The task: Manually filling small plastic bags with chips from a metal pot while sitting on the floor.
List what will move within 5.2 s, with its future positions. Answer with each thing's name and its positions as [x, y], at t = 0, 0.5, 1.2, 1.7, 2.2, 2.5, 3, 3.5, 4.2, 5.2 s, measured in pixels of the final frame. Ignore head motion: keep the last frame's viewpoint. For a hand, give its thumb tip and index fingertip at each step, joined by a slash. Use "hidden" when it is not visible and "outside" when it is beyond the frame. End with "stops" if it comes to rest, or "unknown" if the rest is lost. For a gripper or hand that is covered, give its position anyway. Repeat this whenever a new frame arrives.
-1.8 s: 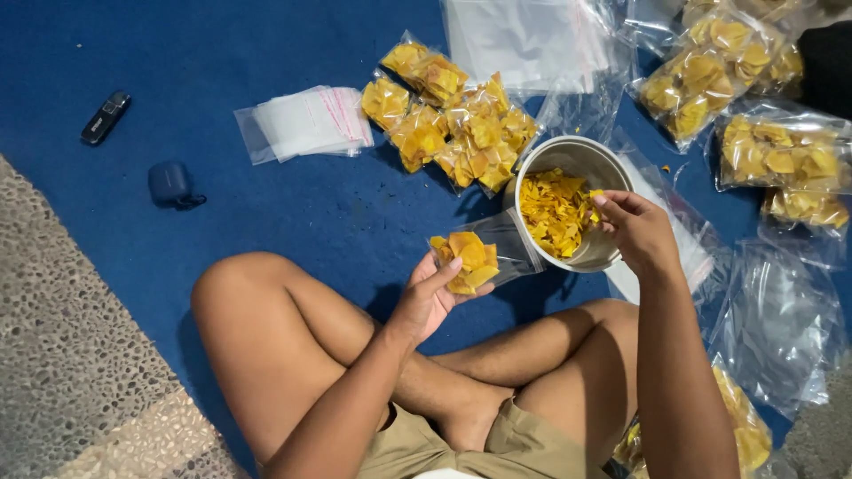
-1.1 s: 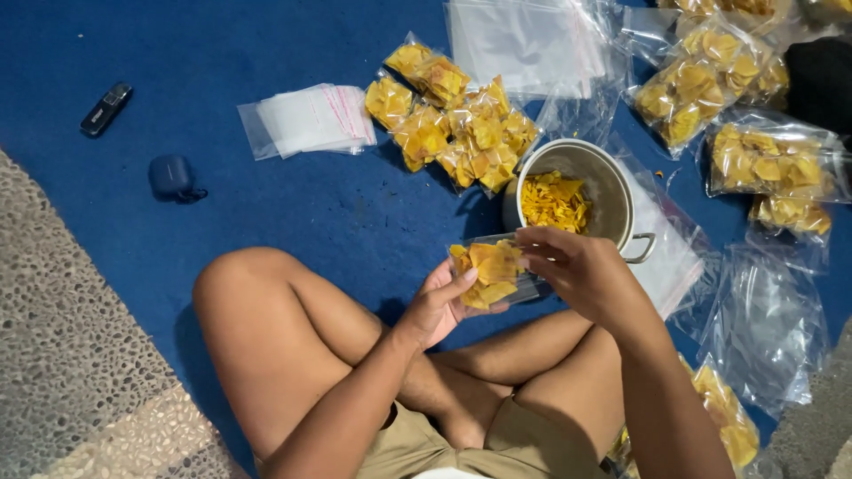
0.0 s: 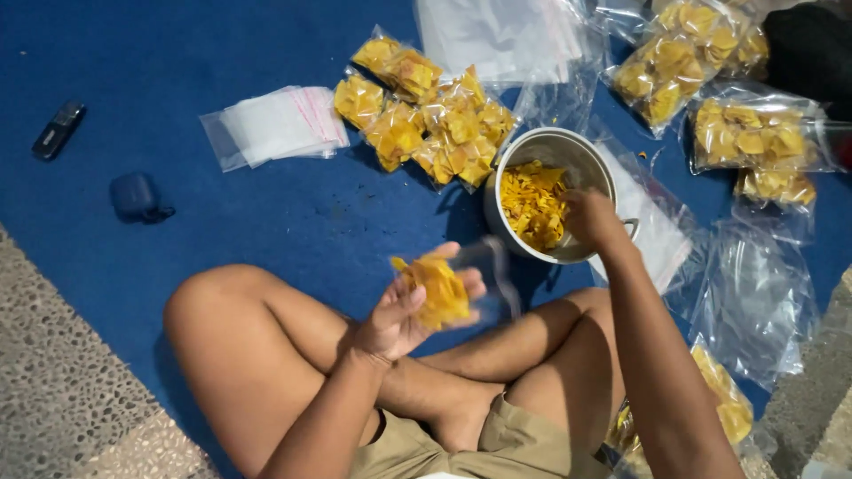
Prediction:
small clear plastic bag of chips: [450, 289] [436, 241] [442, 243] [464, 273] [469, 286] [464, 283] [471, 286] [473, 292] [449, 268] [426, 242]
flat yellow chip: hidden hidden hidden [526, 231] [489, 266] [498, 260] [498, 275] [485, 271] hidden hidden
left hand: [421, 288]/[448, 243] [421, 248]/[426, 227] [417, 247]/[431, 225] [435, 275]/[461, 251] [444, 280]/[460, 260] [443, 277]/[461, 252] [443, 281]/[462, 263] [451, 283]/[469, 259] [428, 268]/[448, 245] [406, 255]/[418, 230]
right hand: [568, 217]/[562, 199] [551, 212]/[550, 205] [559, 188]/[559, 179] [554, 238]/[552, 230] [504, 262]/[503, 248] [517, 257]/[521, 244] [513, 269]/[515, 259] [512, 271]/[510, 260] [579, 233]/[570, 216] [550, 203]/[558, 196]

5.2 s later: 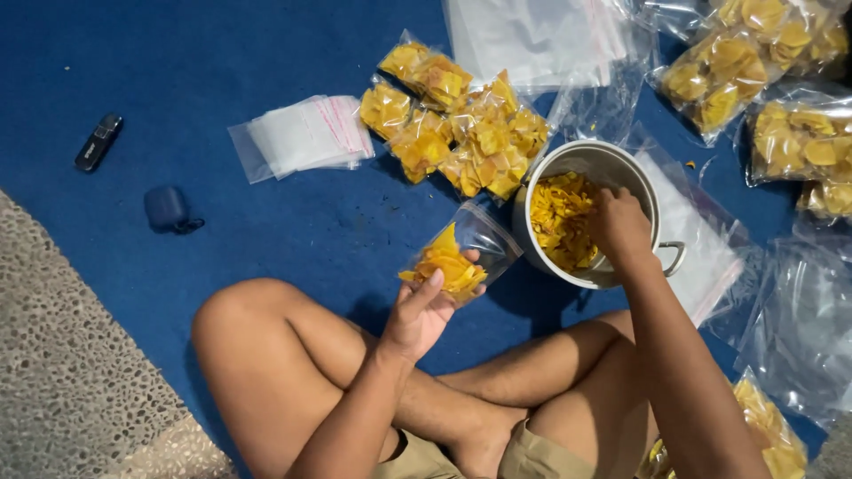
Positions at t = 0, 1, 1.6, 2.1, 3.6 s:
small clear plastic bag of chips: [458, 259] [459, 262] [459, 261] [457, 261] [486, 294]
left hand: [436, 273]/[450, 246] [439, 274]/[452, 248] [439, 273]/[454, 248] [438, 274]/[452, 248] [465, 317]/[490, 275]
right hand: [591, 212]/[600, 205] [576, 230]/[575, 217] [586, 225]/[580, 215] [567, 223]/[580, 212] [570, 301]/[565, 280]

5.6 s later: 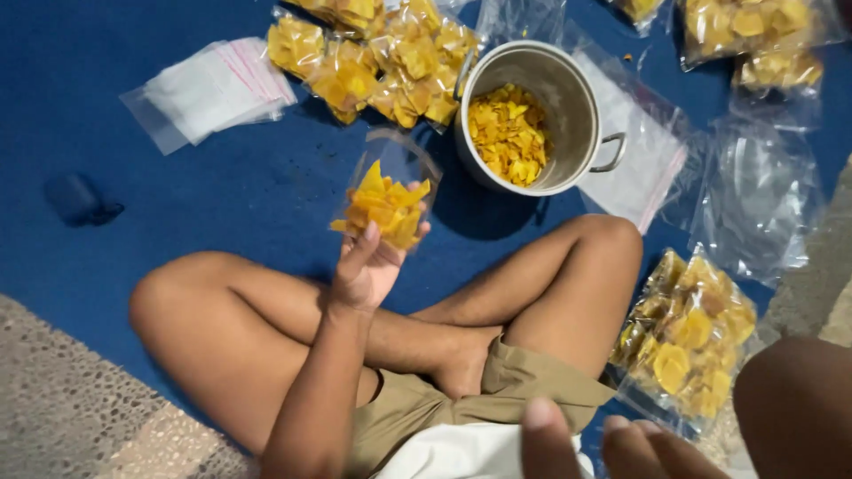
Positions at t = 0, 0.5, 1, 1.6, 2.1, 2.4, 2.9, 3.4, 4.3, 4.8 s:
small clear plastic bag of chips: [389, 197] [376, 185] [379, 197] [370, 184] [381, 185] [384, 185] [415, 183] [416, 210] [390, 215] [373, 176]
pinch of yellow chips: hidden hidden hidden hidden hidden [529, 143] [515, 160] [440, 205] hidden hidden
left hand: [374, 224]/[378, 185] [373, 222]/[373, 190] [339, 209]/[357, 175] [344, 199]/[347, 171] [351, 198]/[358, 171] [357, 197]/[361, 170] [396, 203]/[401, 172] [416, 223]/[419, 189] [381, 255]/[391, 193] [371, 218]/[366, 173]

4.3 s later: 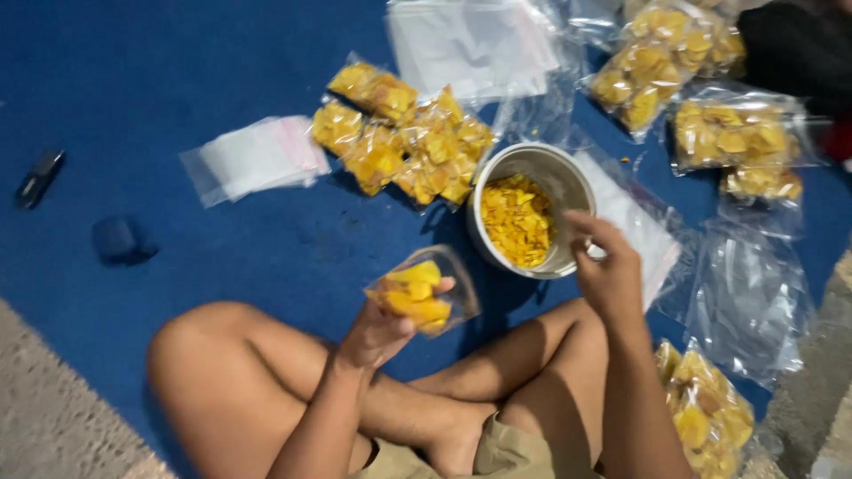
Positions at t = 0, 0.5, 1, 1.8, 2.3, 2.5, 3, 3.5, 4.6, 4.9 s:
small clear plastic bag of chips: [421, 293] [407, 255] [542, 337] [437, 224] [428, 197] [423, 192] [424, 187] [412, 190] [427, 240] [429, 246]
left hand: [410, 330]/[422, 272] [402, 293]/[400, 252] [535, 382]/[511, 313] [443, 244]/[429, 209] [436, 206]/[425, 183] [436, 204]/[421, 181] [436, 200]/[422, 178] [428, 201]/[417, 178] [435, 251]/[430, 230] [435, 256]/[431, 233]
right hand: [576, 246]/[568, 213] [587, 233]/[590, 248] [593, 361]/[586, 322] [538, 221]/[530, 225] [511, 196]/[506, 193] [503, 209]/[496, 206] [481, 192]/[477, 178] [489, 196]/[486, 196] [446, 225]/[445, 219] [448, 228]/[440, 226]

